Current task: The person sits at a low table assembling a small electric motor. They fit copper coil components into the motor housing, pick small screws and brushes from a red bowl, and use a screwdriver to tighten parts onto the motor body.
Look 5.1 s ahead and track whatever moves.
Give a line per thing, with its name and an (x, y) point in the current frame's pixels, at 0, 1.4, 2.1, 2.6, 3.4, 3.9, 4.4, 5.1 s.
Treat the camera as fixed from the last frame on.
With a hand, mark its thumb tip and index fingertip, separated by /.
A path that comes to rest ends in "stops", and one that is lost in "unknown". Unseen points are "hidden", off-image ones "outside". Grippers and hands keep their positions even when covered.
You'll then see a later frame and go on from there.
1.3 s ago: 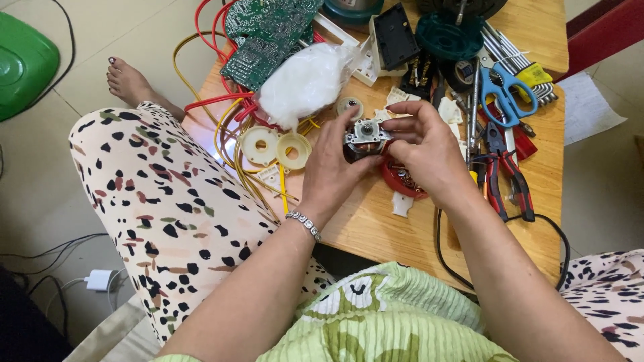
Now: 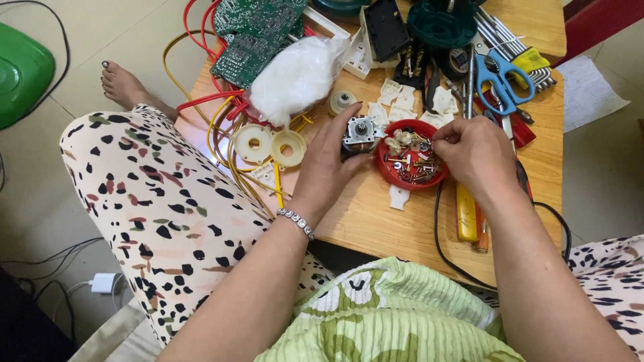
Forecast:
small electric motor: (360, 137) (359, 136) (359, 136) (358, 136) (357, 136) (355, 134) (357, 133) (373, 142)
red bowl of screws: (412, 155) (412, 155) (412, 155) (412, 155) (412, 155) (411, 157) (436, 119) (456, 98)
left hand: (373, 159)/(360, 101) (376, 161)/(359, 104) (376, 162)/(359, 103) (375, 160)/(357, 101) (375, 159)/(353, 102) (373, 157)/(350, 100) (373, 156)/(351, 105) (385, 170)/(371, 115)
right hand: (442, 148)/(438, 142) (384, 124)/(383, 136) (384, 125)/(385, 137) (377, 125)/(387, 135) (426, 137)/(432, 131) (443, 145)/(442, 140) (477, 124)/(473, 112) (487, 110)/(502, 101)

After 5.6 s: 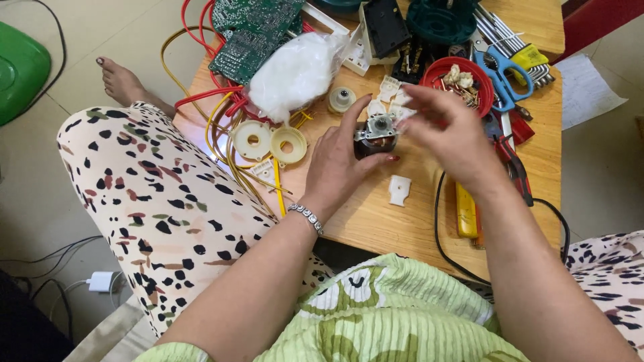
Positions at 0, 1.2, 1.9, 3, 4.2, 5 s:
left hand: (392, 161)/(367, 95) (383, 139)/(350, 92) (368, 122)/(345, 97) (367, 124)/(369, 110) (385, 143)/(362, 99) (385, 137)/(366, 94)
right hand: (402, 134)/(405, 91) (389, 130)/(390, 122) (384, 151)/(385, 131) (381, 153)/(387, 129) (384, 152)/(392, 131) (385, 155)/(393, 129)

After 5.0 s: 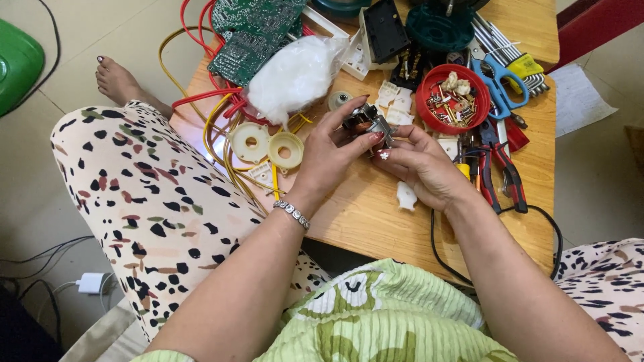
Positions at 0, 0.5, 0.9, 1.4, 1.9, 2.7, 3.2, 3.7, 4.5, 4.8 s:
small electric motor: (369, 126) (367, 125) (364, 124) (363, 122) (367, 124) (362, 125) (363, 123) (363, 116) stops
left hand: (383, 139)/(364, 95) (387, 144)/(367, 97) (385, 137)/(365, 99) (370, 118)/(358, 96) (377, 124)/(360, 101) (386, 146)/(359, 101) (383, 142)/(355, 102) (378, 126)/(356, 94) (374, 132)/(347, 105) (377, 131)/(351, 106)
right hand: (382, 156)/(390, 131) (381, 152)/(389, 133) (377, 150)/(385, 134) (380, 143)/(383, 120) (385, 137)/(385, 126) (396, 126)/(383, 128) (400, 123)/(386, 124) (378, 136)/(383, 117) (370, 147)/(379, 115) (369, 147)/(379, 116)

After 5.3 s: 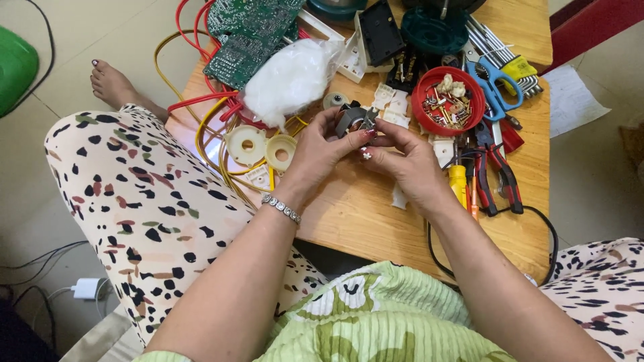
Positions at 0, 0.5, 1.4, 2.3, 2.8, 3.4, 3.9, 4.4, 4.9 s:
small electric motor: (355, 123) (357, 123) (355, 128) (358, 130) (358, 128) (354, 125) (357, 127) (362, 131) (367, 136)
left hand: (371, 138)/(343, 113) (370, 137)/(347, 111) (378, 144)/(350, 105) (380, 159)/(357, 100) (380, 149)/(355, 105) (382, 144)/(350, 101) (389, 147)/(354, 102) (394, 156)/(359, 103) (396, 159)/(364, 102)
right hand: (365, 153)/(377, 121) (368, 146)/(379, 120) (372, 160)/(377, 124) (380, 137)/(379, 125) (386, 130)/(381, 127) (408, 142)/(404, 134) (388, 157)/(391, 148) (402, 168)/(402, 167) (406, 174)/(405, 170)

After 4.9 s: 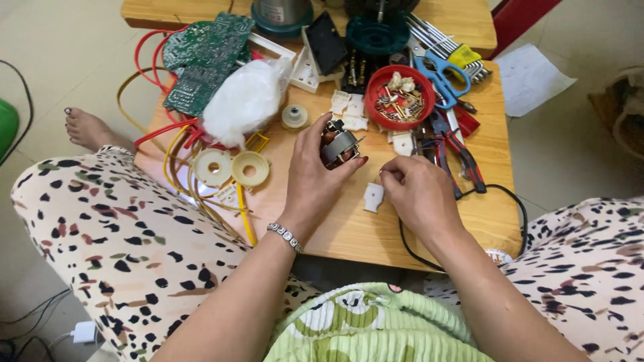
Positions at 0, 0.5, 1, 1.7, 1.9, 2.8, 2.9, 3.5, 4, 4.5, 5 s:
small electric motor: (339, 145) (338, 142) (323, 138) stops
orange screwdriver: (440, 188) (440, 188) (479, 200) (368, 170) (359, 171) stops
left hand: (369, 163)/(332, 113) (372, 159)/(329, 111) (348, 150)/(309, 114) (343, 150)/(305, 115) (345, 151)/(309, 115) stops
right hand: (384, 177)/(384, 173) (441, 201)/(448, 198) (466, 201)/(478, 204) (372, 170)/(364, 152) (365, 178)/(357, 162) (366, 175)/(358, 159) (366, 175)/(358, 161) (366, 177)/(359, 156) (366, 178)/(360, 158) (365, 179)/(370, 169) (365, 182)/(368, 166)

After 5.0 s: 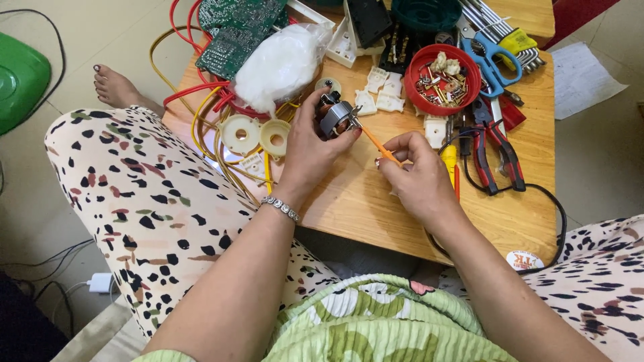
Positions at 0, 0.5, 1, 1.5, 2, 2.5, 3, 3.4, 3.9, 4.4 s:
right hand: (382, 164)/(386, 148) (378, 163)/(384, 151) (382, 163)/(388, 152) (387, 151)/(379, 163) (389, 151)/(382, 162) (398, 146)/(383, 156) (394, 147)/(379, 161) (393, 151)/(380, 161) stops

